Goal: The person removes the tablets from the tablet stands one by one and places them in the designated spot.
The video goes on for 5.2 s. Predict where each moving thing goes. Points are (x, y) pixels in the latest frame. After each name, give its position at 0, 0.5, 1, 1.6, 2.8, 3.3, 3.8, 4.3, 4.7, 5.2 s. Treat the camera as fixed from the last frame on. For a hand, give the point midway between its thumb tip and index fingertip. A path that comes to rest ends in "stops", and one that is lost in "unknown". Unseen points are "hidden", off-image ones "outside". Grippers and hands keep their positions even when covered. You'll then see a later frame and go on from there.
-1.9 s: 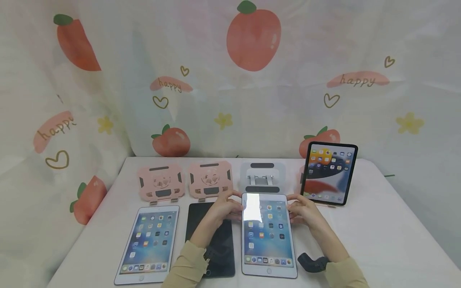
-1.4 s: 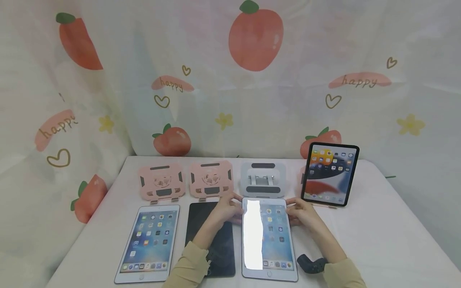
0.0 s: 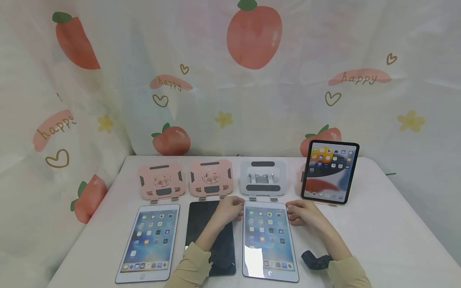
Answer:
left hand: (252, 203) (261, 204) (273, 198) (289, 189) (308, 158) (315, 149) (317, 148) stops
right hand: (296, 206) (305, 200) (327, 188) (347, 182) (372, 157) (367, 150) (364, 149) (364, 150) (367, 151) (369, 152)

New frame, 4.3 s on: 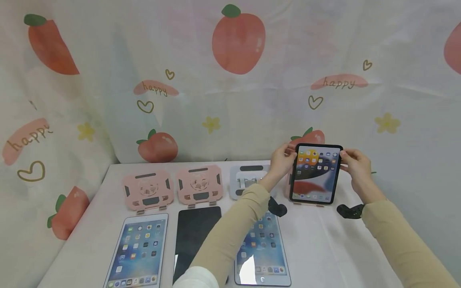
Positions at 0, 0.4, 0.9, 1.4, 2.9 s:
black tablet with colorful screen: (316, 174) (316, 175) (318, 175) (321, 181) (327, 220)
left hand: (303, 150) (305, 152) (305, 153) (307, 157) (308, 189)
right hand: (347, 151) (350, 152) (352, 153) (355, 157) (356, 188)

